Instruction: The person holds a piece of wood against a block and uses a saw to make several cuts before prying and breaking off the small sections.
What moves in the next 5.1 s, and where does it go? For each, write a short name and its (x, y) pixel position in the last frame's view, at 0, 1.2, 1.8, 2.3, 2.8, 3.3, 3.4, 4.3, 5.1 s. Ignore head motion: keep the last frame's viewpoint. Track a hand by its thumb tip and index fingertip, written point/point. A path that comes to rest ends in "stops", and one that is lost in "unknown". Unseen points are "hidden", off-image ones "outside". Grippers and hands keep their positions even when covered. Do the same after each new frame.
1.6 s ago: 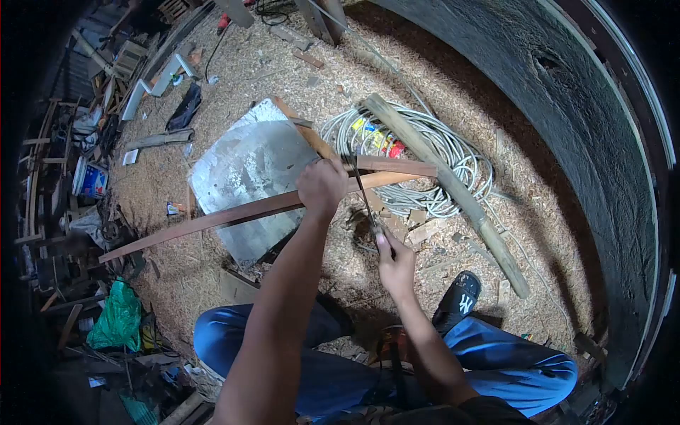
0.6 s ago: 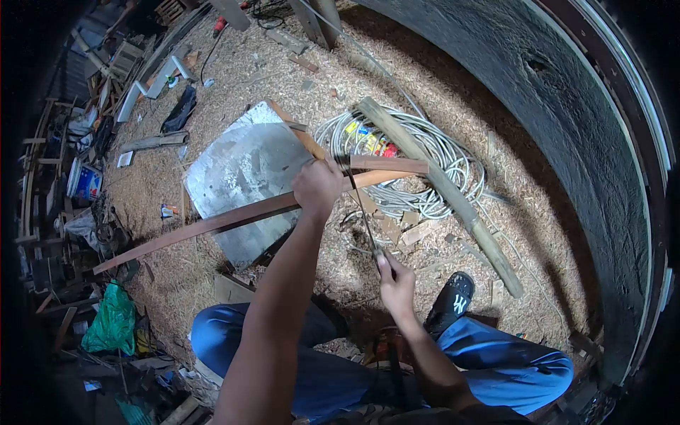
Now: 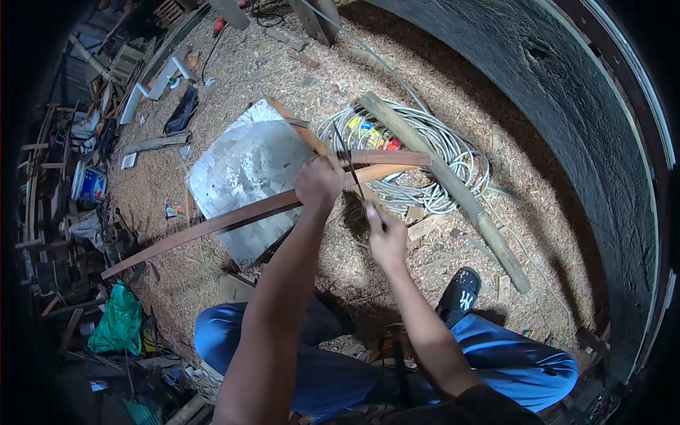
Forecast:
hand saw: (355, 176) (367, 213) (355, 177) (361, 192) (364, 198) (369, 212) (374, 224) (369, 217) (378, 214)
right hand: (374, 216)/(377, 208) (382, 247)/(382, 241) (376, 207)/(377, 200) (375, 214)/(378, 207) (380, 233)/(381, 223) (383, 243)/(385, 234) (386, 250)/(388, 242) (380, 249)/(384, 236) (404, 243)/(405, 226)

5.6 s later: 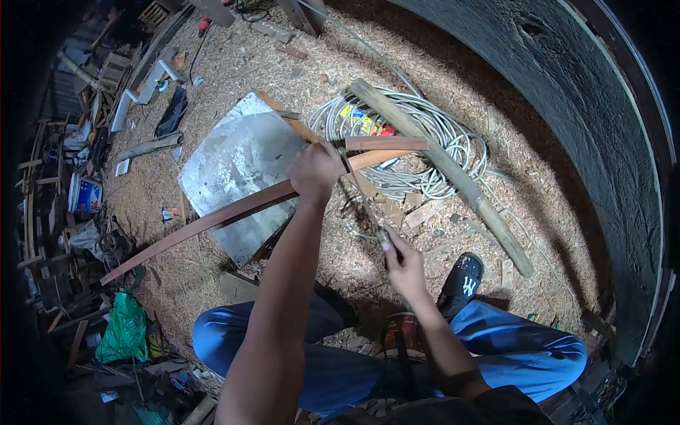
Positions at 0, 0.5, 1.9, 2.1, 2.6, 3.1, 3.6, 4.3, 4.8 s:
hand saw: (367, 204) (369, 199) (368, 197) (365, 200) (363, 195) (357, 182) stops
right hand: (385, 243)/(388, 223) (393, 235)/(394, 221) (389, 237)/(388, 223) (385, 236)/(384, 222) (381, 231)/(380, 218) (376, 218)/(374, 205) (374, 215)/(374, 202) (378, 210)/(376, 197) (377, 208)/(378, 197)

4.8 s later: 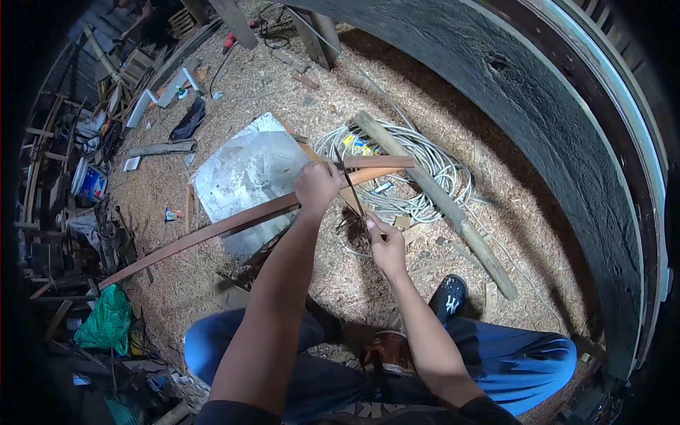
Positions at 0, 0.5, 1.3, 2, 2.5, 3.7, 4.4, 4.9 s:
left hand: (330, 160)/(325, 169) (337, 176)/(329, 170) (326, 192)/(322, 180) (323, 188)/(324, 174) (322, 187)/(321, 174) (337, 189)/(338, 182) stops
right hand: (369, 220)/(371, 211) (371, 220)/(371, 213) (374, 224)/(373, 204) (369, 218)/(370, 176) (368, 234)/(365, 192) (369, 235)/(370, 216) (372, 234)/(373, 213) (371, 237)/(373, 219)

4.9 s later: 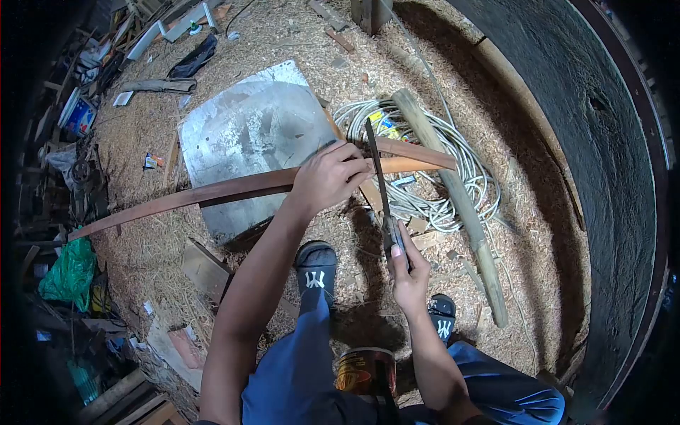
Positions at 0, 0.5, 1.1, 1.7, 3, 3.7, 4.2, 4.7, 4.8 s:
left hand: (367, 174)/(364, 167) (366, 173)/(365, 167) (368, 173)/(365, 167) (368, 169)/(364, 164) (375, 160)/(366, 164) (357, 138)/(351, 147) (358, 129)/(346, 145) (356, 129)/(348, 145) (353, 126)/(346, 141)
right hand: (394, 245)/(399, 221) (393, 245)/(399, 223) (393, 247)/(399, 227) (400, 239)/(405, 214) (395, 250)/(396, 233) (395, 243)/(399, 225) (404, 250)/(395, 260) (405, 231)/(396, 256) (408, 251)/(397, 273)

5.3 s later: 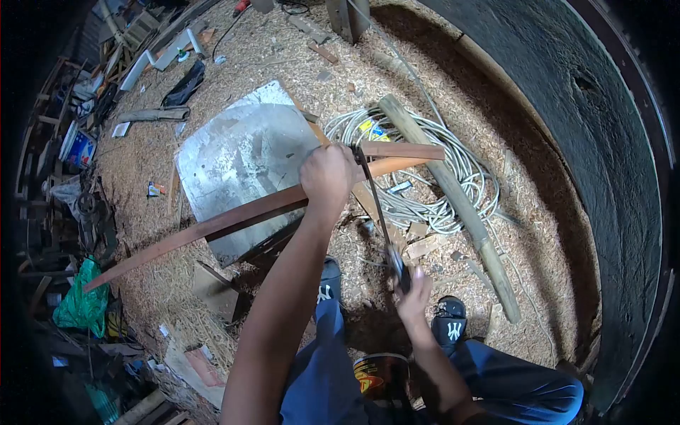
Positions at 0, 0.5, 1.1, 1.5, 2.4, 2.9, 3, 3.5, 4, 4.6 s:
hand saw: (382, 221) (375, 206) (372, 203) (373, 208) (373, 217) (375, 202) (374, 203) (373, 197) (375, 200) (379, 217)
long reddish wooden plank: (275, 202) (270, 189) (272, 190) (272, 187) (271, 187) (273, 188) (272, 184) (273, 190) (271, 192) (269, 196)
left hand: (344, 146)/(337, 158) (340, 146)/(334, 160) (347, 142)/(339, 158) (343, 142)/(336, 157) (343, 141)/(335, 157) (345, 141)/(336, 156) (345, 141)/(337, 158) (353, 181)/(354, 174) stops
right hand: (416, 258)/(395, 271) (406, 241)/(391, 266) (382, 245)/(381, 268) (382, 253)/(380, 273) (382, 267)/(376, 278) (395, 246)/(386, 269) (390, 249)/(383, 271) (393, 240)/(387, 261) (393, 247)/(394, 225) (400, 269)/(398, 252)

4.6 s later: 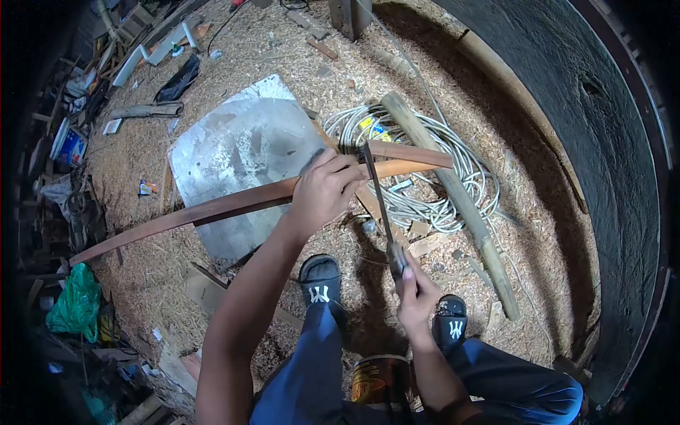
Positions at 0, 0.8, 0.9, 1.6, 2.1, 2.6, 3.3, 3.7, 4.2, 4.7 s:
hand saw: (384, 216) (386, 221) (380, 201) (388, 231) (387, 213) (379, 185) (389, 230) stops
right hand: (406, 269)/(404, 252) (408, 266)/(407, 249) (403, 248)/(401, 234) (435, 286)/(418, 258) (438, 255)/(419, 231) (427, 228)/(419, 208) (434, 275)/(415, 257) (426, 280)/(420, 259) (438, 283)/(424, 257) (420, 286)/(423, 261)

